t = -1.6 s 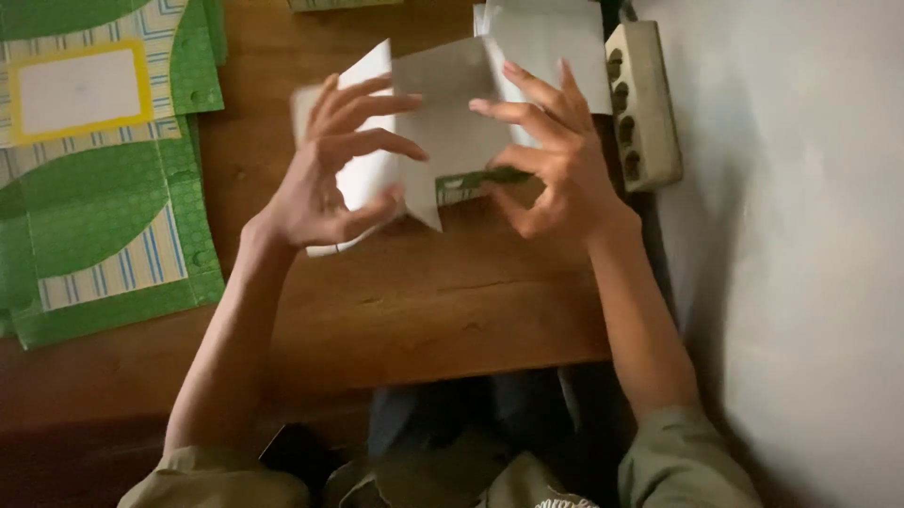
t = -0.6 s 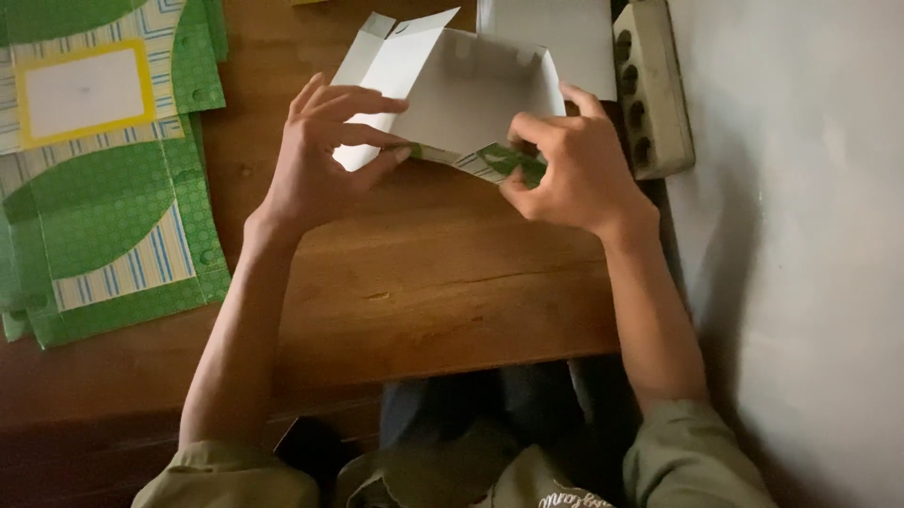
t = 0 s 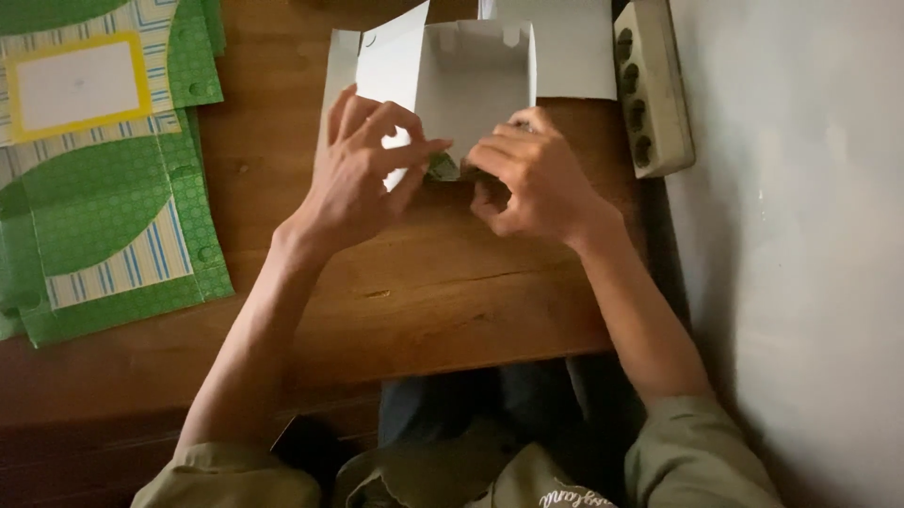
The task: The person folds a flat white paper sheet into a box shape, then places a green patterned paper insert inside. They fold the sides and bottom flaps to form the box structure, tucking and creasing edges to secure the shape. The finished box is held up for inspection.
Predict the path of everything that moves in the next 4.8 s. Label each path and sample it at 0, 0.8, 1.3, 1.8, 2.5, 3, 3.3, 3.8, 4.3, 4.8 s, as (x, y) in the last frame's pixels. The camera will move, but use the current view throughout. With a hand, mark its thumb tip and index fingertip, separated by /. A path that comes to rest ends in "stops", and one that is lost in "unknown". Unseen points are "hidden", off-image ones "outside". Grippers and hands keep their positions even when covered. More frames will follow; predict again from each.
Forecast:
green patterned cardboard box with white interior: (445, 102) (435, 102) (415, 104) (413, 99) (417, 97) (424, 109) stops
left hand: (426, 157)/(450, 146) (418, 154)/(430, 136) (416, 156)/(423, 148) (419, 155)/(424, 147) (431, 171)/(432, 153) (429, 190)/(441, 143) (426, 192)/(449, 140) (437, 181)/(459, 133) (434, 181)/(450, 143) (429, 182)/(449, 141)
right hand: (477, 189)/(473, 171) (437, 178)/(439, 168) (448, 171)/(444, 177) (450, 162)/(449, 175) (441, 158)/(450, 170) (436, 172)/(449, 162) (440, 178)/(451, 163) (447, 184)/(453, 169) (440, 182)/(450, 171) (439, 181)/(451, 170)

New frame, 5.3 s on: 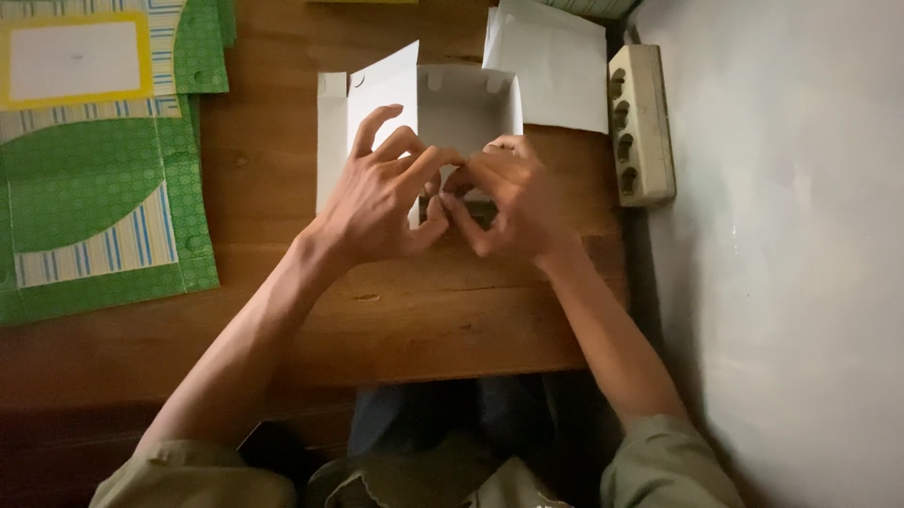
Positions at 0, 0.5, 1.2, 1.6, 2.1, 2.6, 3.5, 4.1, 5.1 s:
green patterned cardboard box with white interior: (432, 137) (429, 146) (452, 195) (456, 194) (460, 195) (463, 204) (486, 225) (495, 247) (523, 257)
left hand: (433, 204)/(460, 163) (434, 193)/(454, 177) (431, 200)/(461, 162) (436, 197)/(461, 164) (437, 189)/(456, 165) (414, 160)/(386, 157) (412, 173)/(414, 171) (417, 138)/(438, 134) (446, 182)/(464, 128)
right hand: (442, 203)/(445, 195) (498, 133)/(480, 121) (509, 129)/(507, 113) (503, 134)/(486, 112) (511, 129)/(500, 130) (507, 132)/(526, 152) (551, 165)/(571, 192) (574, 221)/(598, 178) (588, 232)/(597, 206)

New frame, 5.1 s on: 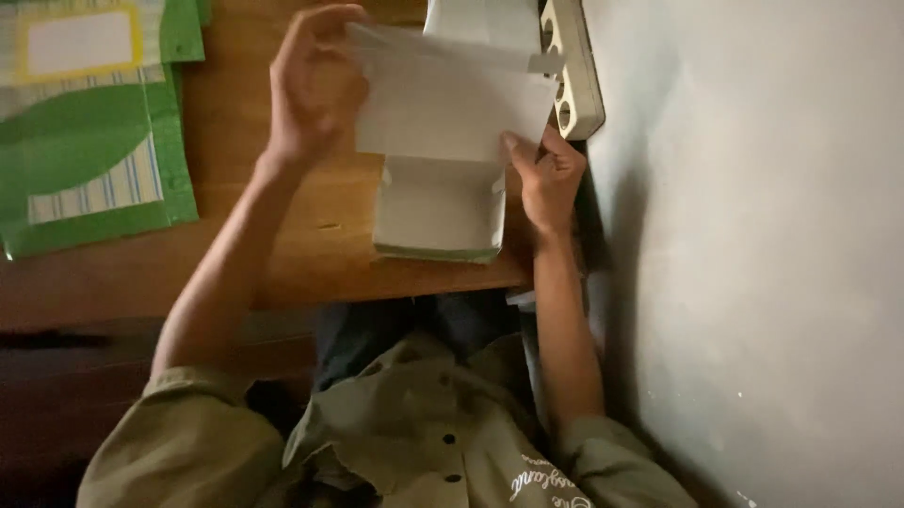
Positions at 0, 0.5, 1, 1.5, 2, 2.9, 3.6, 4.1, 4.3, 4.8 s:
green patterned cardboard box with white interior: (445, 155) (460, 158) (461, 147) (436, 153) (440, 147) (431, 146) (420, 157) (419, 155) (420, 149) (421, 164)
left hand: (359, 78)/(356, 15) (522, 196)/(508, 192) (544, 166)/(538, 176) (524, 182)/(514, 179) (498, 176)/(487, 177) (474, 173)/(475, 169) (485, 190)/(484, 181) (483, 190)/(485, 179) (479, 188)/(478, 176) (487, 189)/(485, 186)
right hand: (507, 137)/(514, 114) (523, 136)/(531, 129) (536, 152)/(542, 139) (522, 169)/(538, 149) (533, 155)/(536, 147) (500, 174)/(508, 166) (496, 177)/(500, 175) (498, 176)/(502, 172) (492, 182)/(497, 174) (500, 177)/(508, 176)

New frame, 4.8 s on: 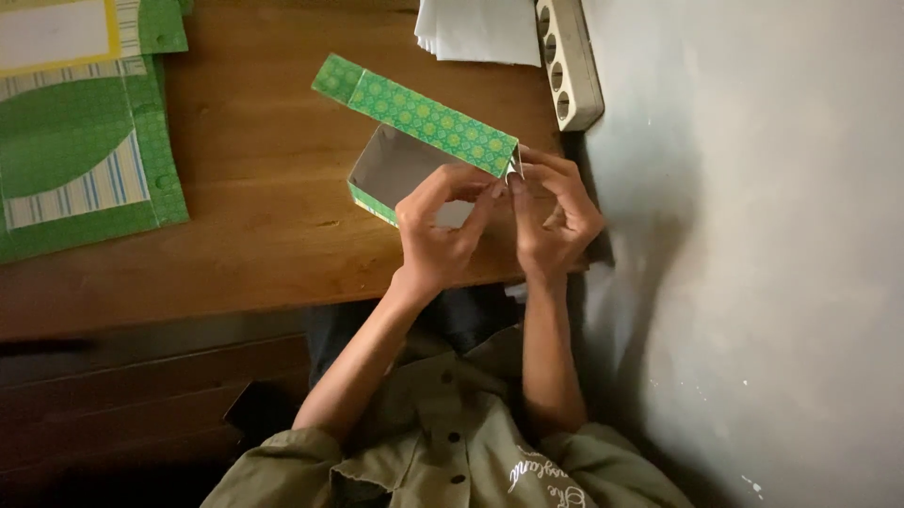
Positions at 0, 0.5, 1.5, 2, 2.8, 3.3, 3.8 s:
green patterned cardboard box with white interior: (427, 158) (426, 154) (428, 136) (419, 149) (471, 165) (470, 177) (484, 128)
left hand: (496, 183)/(495, 180) (494, 183)/(487, 179) (485, 185)/(493, 172) (463, 197)/(488, 182) (347, 185)/(288, 100) (381, 202)/(394, 175) (259, 104)/(207, 64)
right hand: (508, 170)/(516, 169) (509, 177)/(514, 171) (499, 175)/(505, 174) (497, 180)/(509, 173) (553, 122)/(567, 116) (549, 118)/(556, 111) (551, 75)/(559, 76)

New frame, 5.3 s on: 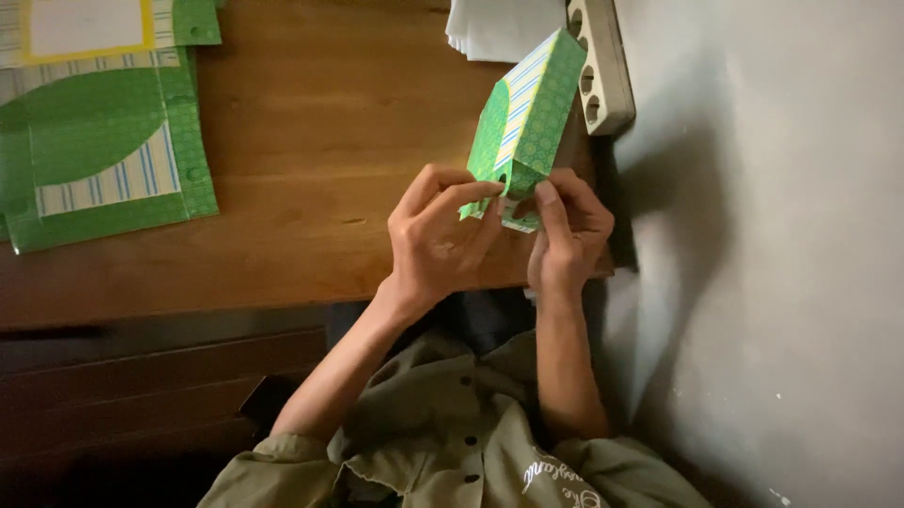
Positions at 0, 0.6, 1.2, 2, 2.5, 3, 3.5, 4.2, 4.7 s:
green patterned cardboard box with white interior: (525, 135) (534, 139) (538, 142) (551, 155) (543, 157) (542, 163) (533, 175) (514, 179) (473, 197)
left hand: (495, 196)/(498, 188) (500, 199)/(501, 198) (487, 201)/(497, 201) (487, 182)/(489, 188) (490, 193)/(508, 213) (502, 202)/(499, 212) (478, 180)/(478, 191) (429, 157)/(430, 154) (392, 138)/(380, 133)
right hand: (540, 182)/(531, 183) (520, 198)/(527, 195) (519, 198)/(524, 195) (516, 199)/(529, 194) (523, 212)/(525, 202) (518, 227)/(502, 208) (553, 206)/(530, 189) (613, 188)/(604, 174) (560, 232)/(586, 128)

